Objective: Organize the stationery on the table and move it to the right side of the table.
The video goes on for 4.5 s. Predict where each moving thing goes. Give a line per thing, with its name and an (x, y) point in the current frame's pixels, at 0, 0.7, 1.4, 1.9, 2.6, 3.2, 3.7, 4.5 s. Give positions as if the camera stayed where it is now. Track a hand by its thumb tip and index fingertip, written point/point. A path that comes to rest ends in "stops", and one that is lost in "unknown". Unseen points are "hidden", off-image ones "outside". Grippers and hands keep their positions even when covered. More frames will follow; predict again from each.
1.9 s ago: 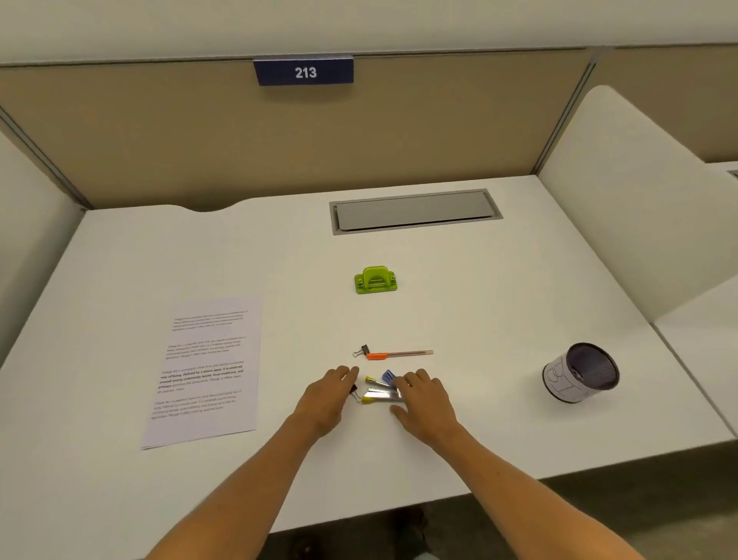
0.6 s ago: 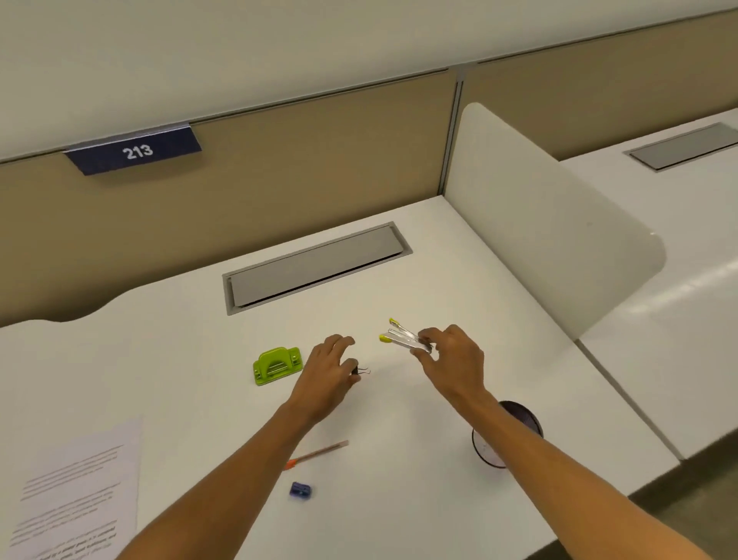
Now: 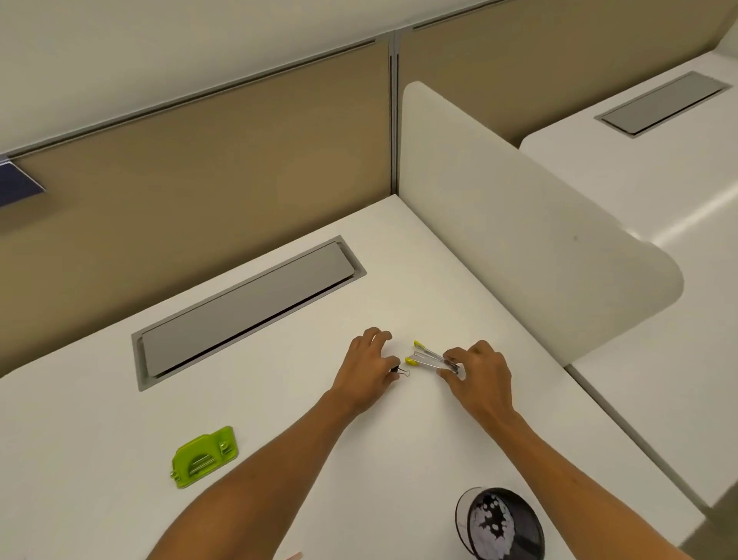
black binder clip: outside outside outside outside outside (234, 537) (344, 401) (406, 339)
orange-capped pen: (295, 555) (295, 555) (295, 555) outside outside (289, 521) (433, 378) (439, 375)
blue pencil sharpener: outside outside outside outside hidden hidden hidden (461, 382)
left hand: (391, 374)/(388, 367) (378, 395)/(374, 355) outside/(196, 521) outside outside (237, 543)/(242, 520) (344, 403)/(349, 381) (406, 340)/(408, 329)
right hand: (443, 379)/(447, 364) (444, 378)/(460, 346) (294, 523)/(290, 494) outside outside (300, 551)/outside (445, 387)/(448, 388) (445, 377)/(451, 377)

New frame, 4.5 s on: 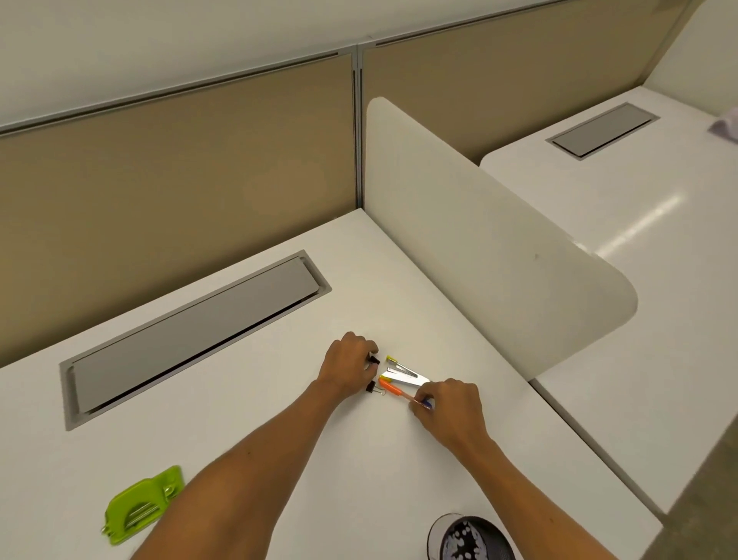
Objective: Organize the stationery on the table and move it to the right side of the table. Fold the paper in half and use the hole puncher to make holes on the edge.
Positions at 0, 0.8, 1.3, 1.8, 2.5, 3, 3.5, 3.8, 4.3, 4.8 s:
left hand: (372, 360)/(375, 349) (348, 400)/(343, 372) (227, 496)/(199, 440) outside outside outside outside outside outside outside
right hand: (413, 398)/(419, 397) (452, 370)/(441, 389) (272, 470)/(288, 408) outside outside outside outside outside outside outside

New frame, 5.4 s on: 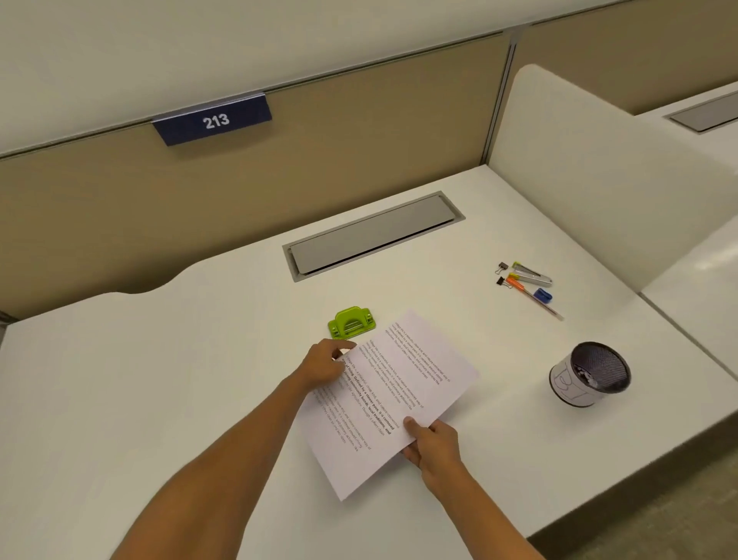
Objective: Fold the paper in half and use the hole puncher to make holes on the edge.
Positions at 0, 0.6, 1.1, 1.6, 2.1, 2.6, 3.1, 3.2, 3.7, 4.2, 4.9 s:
printed paper sheet: (378, 401) (375, 377) (375, 367) (367, 358) stops
left hand: (337, 365)/(354, 347) (342, 289)/(336, 278) (368, 282)/(357, 267) (370, 290)/(357, 272) (370, 291)/(354, 274) (367, 287)/(350, 273) (365, 288)/(348, 272) (366, 289)/(349, 271) (367, 290)/(354, 269) (359, 284)/(345, 269) (368, 285)/(337, 274)
right hand: (404, 426)/(404, 419) (395, 405)/(393, 402) (394, 397)/(393, 394) (382, 392)/(382, 387) (377, 390)/(379, 384) (373, 391)/(378, 381) (373, 390)/(376, 382) (373, 390)/(376, 383) (374, 394)/(378, 383) (371, 388)/(374, 379) (370, 392)/(368, 396)

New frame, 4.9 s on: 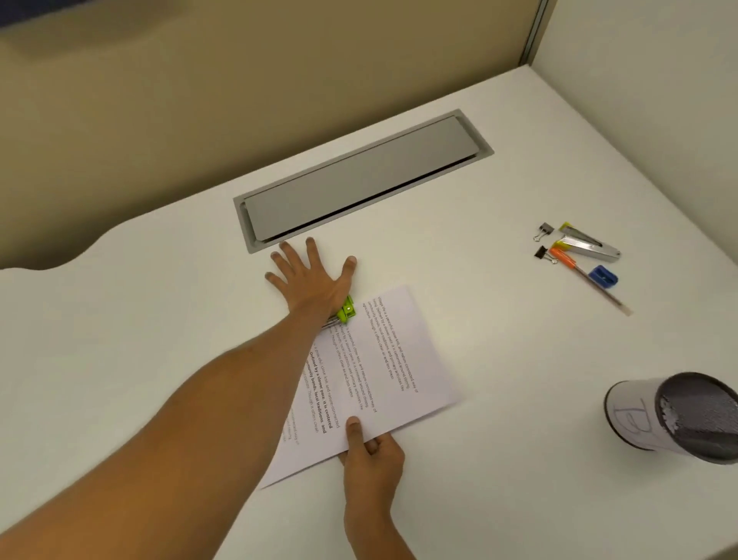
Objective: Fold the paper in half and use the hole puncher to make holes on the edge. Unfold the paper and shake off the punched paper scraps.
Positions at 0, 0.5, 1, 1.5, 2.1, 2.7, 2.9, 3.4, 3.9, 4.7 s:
printed paper sheet: (337, 383) (337, 390) (340, 390) (338, 388) (336, 392) (348, 434) (356, 446) (353, 483) (337, 506) (314, 493)
left hand: (351, 259)/(308, 240) (355, 261)/(317, 265) (335, 326)/(320, 290) (335, 323)/(324, 291) (335, 323)/(323, 288) (256, 345)/(240, 329) (231, 442)/(191, 447) (273, 556)/(272, 530) (243, 558)/(243, 533) outside/(207, 546)
right hand: (351, 422)/(346, 430) (351, 427)/(349, 431) (352, 426)/(353, 431) (353, 425)/(355, 429) (353, 429)/(354, 437) (371, 473)/(372, 476) (380, 486)/(380, 489) (379, 530)/(379, 532) (433, 466)/(416, 467) (431, 459)/(421, 459)

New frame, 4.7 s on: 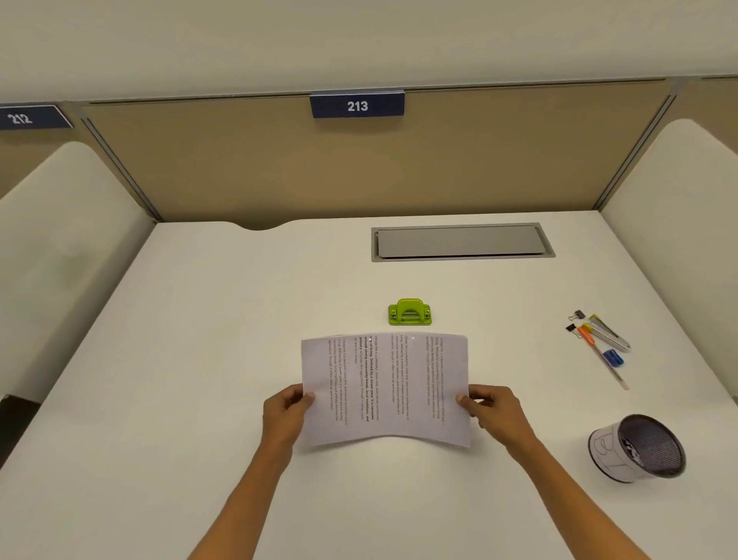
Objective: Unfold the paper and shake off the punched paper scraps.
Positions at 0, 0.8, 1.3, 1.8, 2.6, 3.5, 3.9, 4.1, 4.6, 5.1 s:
printed paper sheet: (385, 386) (393, 369) (389, 355) (392, 361) (293, 375) (252, 382) stops
left hand: (310, 398)/(316, 390) (311, 390)/(311, 383) (312, 383)/(311, 376) (315, 387)/(314, 383) (247, 454)/(242, 450) (229, 454)/(217, 457) (234, 450)/(226, 455) (234, 450)/(227, 455) (223, 442)/(223, 451) (239, 404)/(238, 407)
right hand: (459, 394)/(453, 391) (476, 399)/(469, 396) (469, 390)/(462, 389) (469, 387)/(464, 386) (339, 308)/(335, 306) (276, 310)/(272, 314) (274, 309)/(270, 311) (273, 308)/(270, 309) (284, 307)/(283, 299) (374, 331)/(371, 322)

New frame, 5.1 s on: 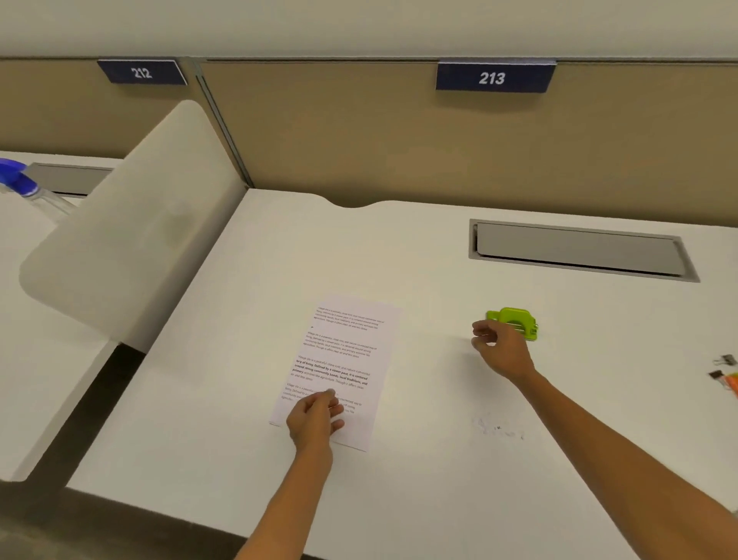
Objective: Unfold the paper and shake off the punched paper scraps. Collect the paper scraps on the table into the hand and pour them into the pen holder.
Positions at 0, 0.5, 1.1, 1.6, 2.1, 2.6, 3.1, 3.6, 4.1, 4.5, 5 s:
left hand: (333, 395)/(330, 398) (392, 399)/(394, 408) (274, 395)/(261, 399) (260, 399)/(265, 400) (258, 385)/(265, 392) (254, 384)/(273, 403) (308, 448)/(278, 405) (297, 439)/(273, 396) (295, 438)/(271, 397) (329, 414)/(305, 391) (414, 393)/(459, 427)
right hand: (479, 343)/(475, 331) (565, 434)/(544, 412) (537, 429)/(528, 400) (401, 425)/(396, 419) (449, 423)/(444, 409) (499, 422)/(496, 412) (519, 430)/(515, 418) (392, 449)/(395, 431) (389, 449)/(391, 429) (470, 438)/(464, 421) (534, 448)/(520, 417)

